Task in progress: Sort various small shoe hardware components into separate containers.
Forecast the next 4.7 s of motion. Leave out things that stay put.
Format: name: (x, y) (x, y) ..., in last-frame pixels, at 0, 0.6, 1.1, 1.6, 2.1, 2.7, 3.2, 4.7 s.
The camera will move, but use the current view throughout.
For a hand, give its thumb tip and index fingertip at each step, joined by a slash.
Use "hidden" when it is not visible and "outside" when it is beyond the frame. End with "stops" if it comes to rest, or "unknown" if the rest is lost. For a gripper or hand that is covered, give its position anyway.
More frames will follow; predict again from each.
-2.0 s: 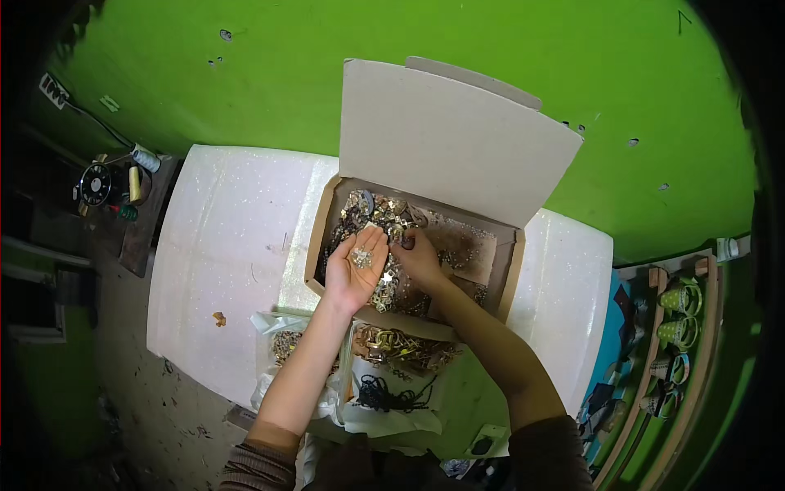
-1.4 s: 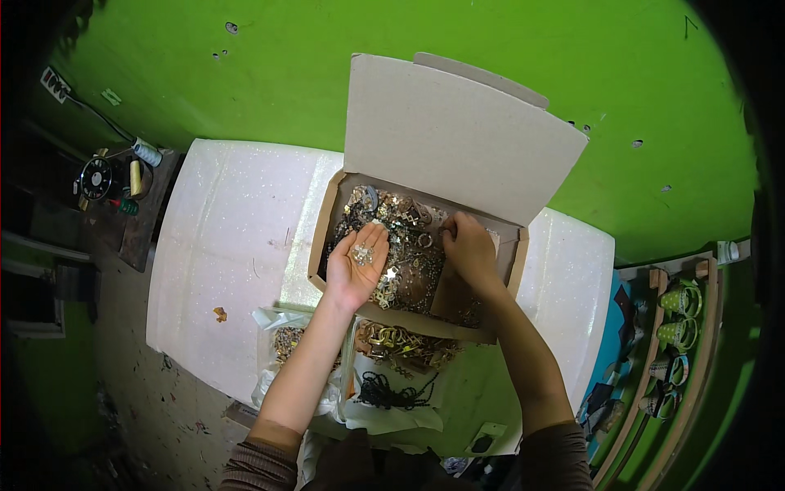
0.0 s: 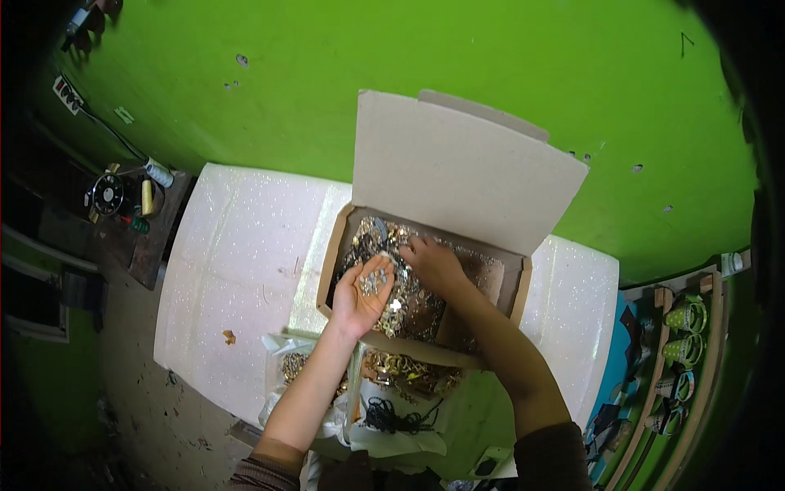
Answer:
large silver double-D buckle: hidden (471, 257) (416, 287) (428, 279) (420, 293) (391, 287) (398, 283) (429, 300)
dark bronze ornate buckle: hidden hidden hidden hidden (394, 296) (368, 287) (371, 283) (405, 301)
small dark square clasp: hidden hidden hidden hidden (460, 280) (435, 257) stops
right hand: (415, 262)/(408, 253) (469, 272)/(474, 259) (433, 274)/(425, 265) (439, 268)/(429, 256) (476, 272)/(469, 264) (428, 314)/(418, 296) (443, 281)/(443, 270) (448, 268)/(436, 270)

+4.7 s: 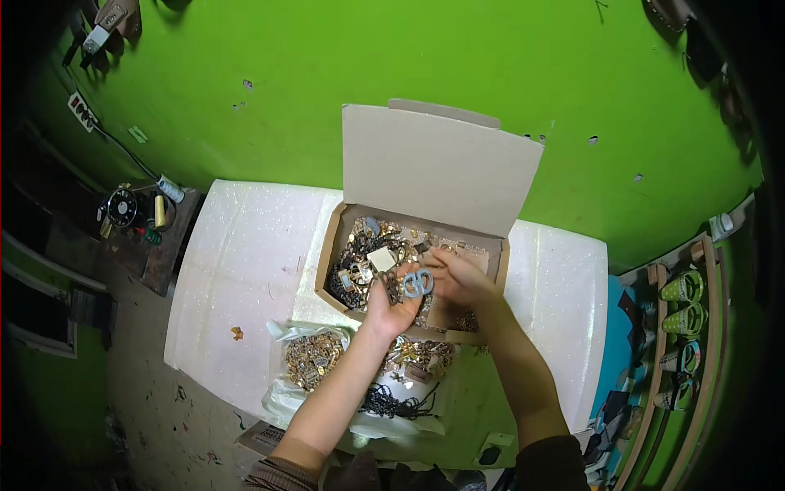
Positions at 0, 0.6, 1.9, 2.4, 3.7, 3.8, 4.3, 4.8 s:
large silver double-D buckle: (417, 284) (419, 296) (327, 340) (307, 354) (326, 358) (326, 358) (327, 367) (323, 374)
dark bronze ornate buckle: (395, 286) (398, 294) (303, 343) (289, 355) (306, 363) (308, 366) (312, 376) (309, 384)
left hand: (393, 271)/(405, 265) (396, 272)/(409, 268) (304, 327)/(313, 314) (293, 337)/(301, 332) (311, 346)/(318, 341) (312, 348)/(318, 342) (310, 359)/(316, 351) (306, 367)/(312, 357)
right hand: (432, 253)/(423, 257) (417, 273)/(402, 268) (319, 367)/(324, 357) (291, 360)/(297, 353) (389, 399)/(391, 399) (389, 401)/(392, 400) (418, 401)/(407, 393) (389, 409)/(385, 397)

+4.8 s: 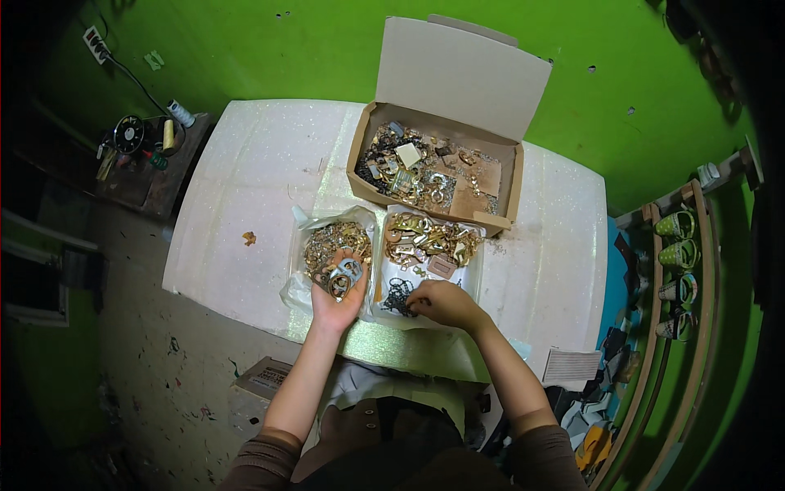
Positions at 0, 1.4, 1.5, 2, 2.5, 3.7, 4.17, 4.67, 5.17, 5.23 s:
large silver double-D buckle: (348, 270) (337, 265) (333, 260) (327, 255) (365, 262) (359, 271) (352, 257) (330, 240) (335, 237) (337, 243)
dark bronze ornate buckle: (332, 281) (323, 273) (317, 268) (312, 259) (348, 264) (345, 267) (325, 260) (312, 239) (316, 226) (317, 229)
left hand: (331, 262)/(339, 251) (327, 253)/(338, 249) (321, 248)/(330, 245) (319, 242)/(330, 239) (356, 249)/(367, 245) (352, 250)/(360, 245) (325, 241)/(335, 234) (318, 226)/(329, 221) (332, 221)/(352, 218) (333, 225)/(353, 223)
right hand: (415, 310)/(410, 299) (344, 283)/(343, 276) (338, 285)/(338, 278) (334, 265)/(336, 260) (427, 252)/(424, 250) (371, 274)/(371, 252) (345, 256)/(352, 245) (337, 234)/(339, 223) (345, 236)/(350, 224) (345, 242)/(350, 229)

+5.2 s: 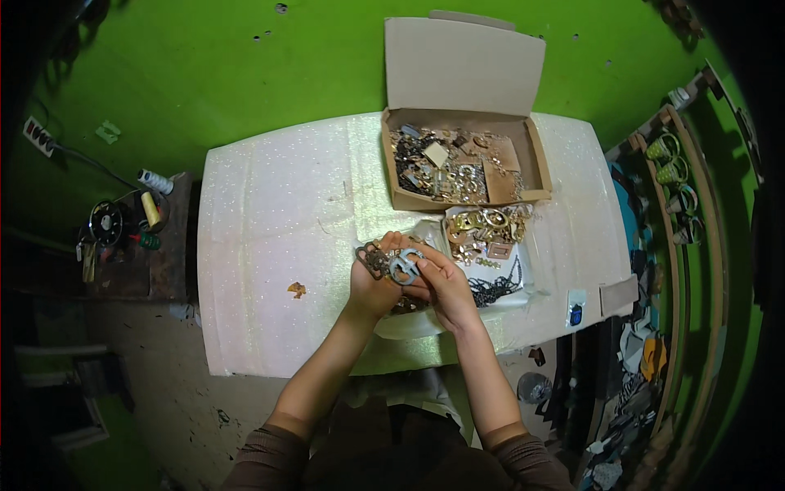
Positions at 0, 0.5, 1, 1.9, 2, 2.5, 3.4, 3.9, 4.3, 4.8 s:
handful of small metal studs: hidden hidden (462, 253) (468, 263) (462, 264) hidden hidden hidden (434, 265) (427, 272)
large silver double-D buckle: (405, 265) (468, 260) (514, 215) stops
dark bronze ornate buckle: (374, 259) (406, 275) (444, 256) (453, 272) (447, 274) (412, 283) (390, 283) (432, 273) (478, 222) (459, 220)
left hand: (391, 249)/(407, 239) (403, 255)/(419, 250) (440, 239)/(452, 230) (445, 254)/(453, 241) (440, 256)/(448, 241) (396, 270)/(406, 262) (371, 257)/(383, 254) (400, 254)/(412, 251) (420, 248)/(428, 243) (409, 258)/(416, 252)
right hand: (420, 262)/(412, 247) (477, 267)/(477, 253) (518, 232)/(517, 225) (528, 232)/(522, 217) (519, 246)/(515, 237) (419, 296)/(421, 282) (401, 288)/(401, 280) (436, 277)/(436, 262) (494, 226)/(491, 217) (468, 238)/(463, 220)

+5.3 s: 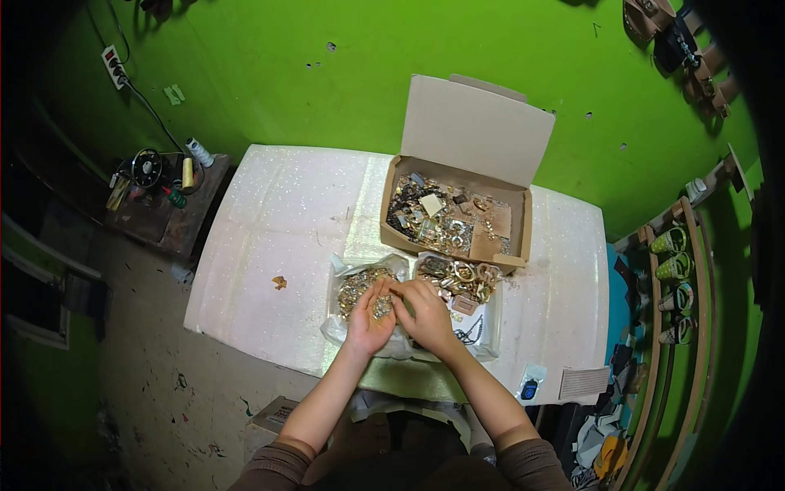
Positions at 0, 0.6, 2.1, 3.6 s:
handful of small metal studs: (380, 307) (355, 302) (377, 312) (395, 306)
small silver rectangular clasp: hidden (376, 298) (401, 308) (455, 268)
left hand: (371, 287)/(382, 279) (347, 281)/(363, 273) (375, 292)/(385, 282) (388, 287)/(397, 276)
right hand: (398, 301)/(398, 289) (368, 301)/(372, 293) (407, 314)/(403, 302) (458, 272)/(460, 269)

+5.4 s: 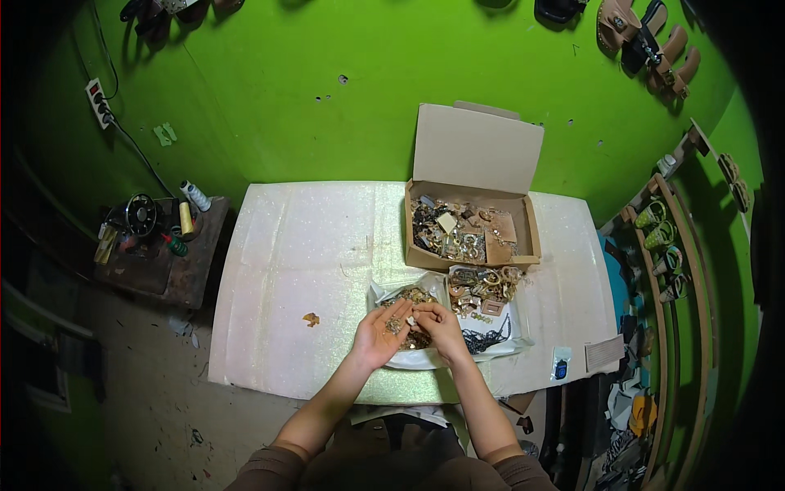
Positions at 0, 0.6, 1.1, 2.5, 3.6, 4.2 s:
left hand: (384, 309)/(404, 300) (368, 307)/(388, 297) (379, 309)/(404, 304) (389, 301)/(412, 304) unknown
right hand: (416, 313)/(413, 307) (423, 326)/(422, 317) (401, 330)/(400, 319) (417, 318)/(405, 315) (429, 318)/(419, 305) (455, 317)/(442, 298)

